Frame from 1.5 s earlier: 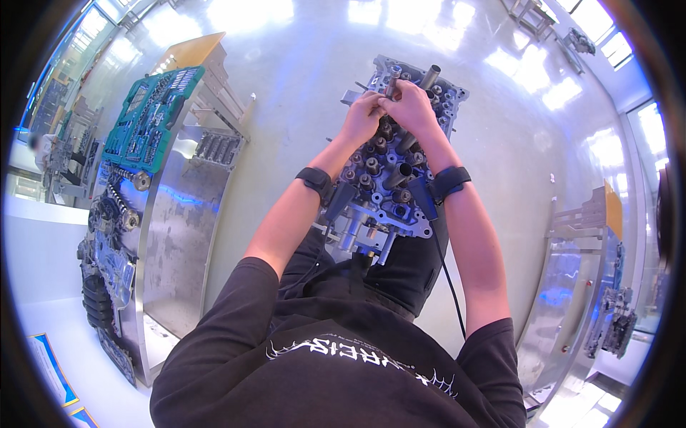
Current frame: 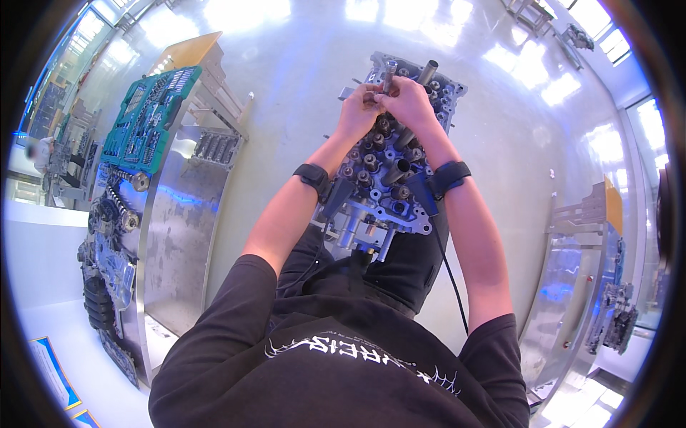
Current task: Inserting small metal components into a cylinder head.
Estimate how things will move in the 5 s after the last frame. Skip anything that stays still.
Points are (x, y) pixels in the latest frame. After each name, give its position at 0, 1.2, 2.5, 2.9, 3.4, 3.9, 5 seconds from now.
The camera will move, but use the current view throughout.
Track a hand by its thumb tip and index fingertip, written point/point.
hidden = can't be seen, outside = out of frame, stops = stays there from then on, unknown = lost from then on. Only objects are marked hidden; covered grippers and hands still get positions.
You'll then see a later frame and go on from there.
silver socket extension tool: (387, 85) (389, 85) (389, 84) (386, 86) (388, 86) (391, 84) (387, 102)
left hand: (385, 99)/(381, 87) (388, 104)/(386, 98) (389, 101)/(386, 95) (385, 102)/(384, 98) (386, 104)/(388, 97) (376, 95)/(383, 94) (370, 89)/(379, 100)
right hand: (378, 94)/(389, 91) (375, 93)/(397, 93) (381, 91)/(392, 82) (379, 93)/(388, 85) (382, 86)/(379, 82) (385, 84)/(383, 82) (379, 110)/(378, 109)

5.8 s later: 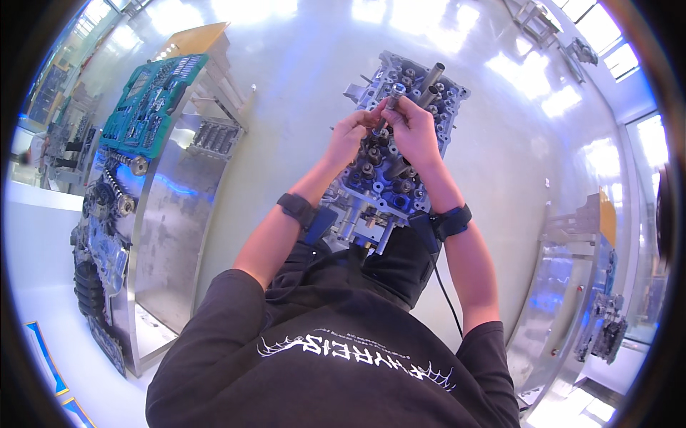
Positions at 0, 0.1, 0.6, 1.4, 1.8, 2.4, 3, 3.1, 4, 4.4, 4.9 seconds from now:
silver socket extension tool: (390, 105) (384, 107) (383, 105) (385, 108) (385, 104) (387, 106) (382, 105) (381, 106) (375, 106) (385, 103) (383, 106)
left hand: (367, 124)/(379, 115) (369, 127)/(379, 115) (380, 125)/(381, 115) (375, 119)/(382, 109) (365, 129)/(379, 113) (381, 127)/(381, 116) (373, 120)/(379, 107) (373, 123)/(379, 106) (382, 124)/(375, 105) (379, 122)/(380, 104) (375, 130)/(379, 108)
right hand: (387, 110)/(383, 105) (380, 108)/(380, 103) (372, 109)/(388, 105) (381, 109)/(378, 103) (374, 109)/(383, 106) (370, 111)/(390, 110) (379, 112)/(376, 104) (378, 113)/(377, 106) (368, 117)/(384, 113) (378, 114)/(378, 108) (377, 116)/(378, 110)

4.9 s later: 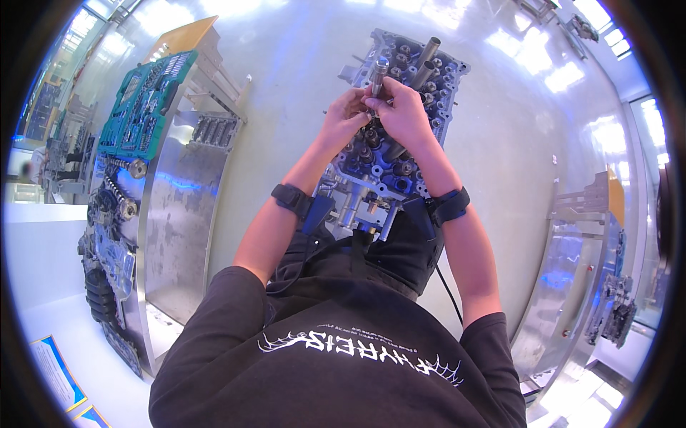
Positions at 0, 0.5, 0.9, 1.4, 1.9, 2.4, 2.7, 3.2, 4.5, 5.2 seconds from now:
left hand: (370, 111)/(374, 88) (378, 109)/(371, 91) (373, 102)/(372, 91) (372, 109)/(376, 90) (379, 110)/(374, 97) (378, 109)/(375, 101) (375, 105)/(379, 95) (375, 98)/(384, 91) (376, 103)/(381, 94) (381, 111)/(378, 103)

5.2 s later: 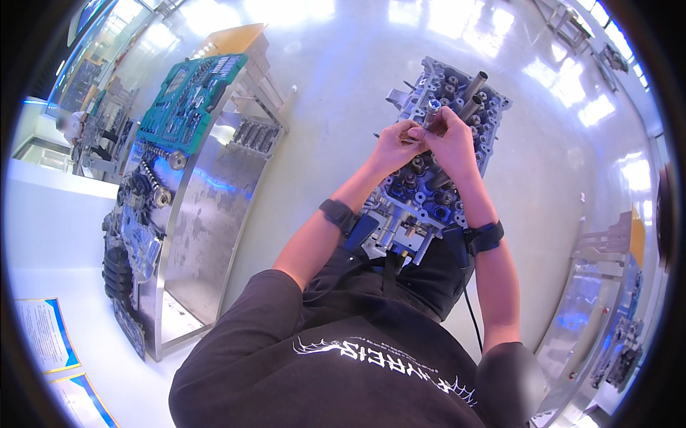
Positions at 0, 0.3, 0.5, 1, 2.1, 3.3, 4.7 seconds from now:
right hand: (414, 128)/(433, 122) (412, 129)/(422, 110) (422, 125)/(418, 109) (421, 127)/(421, 114) (420, 127)/(420, 115) (412, 127)/(432, 126) (420, 123)/(428, 119)

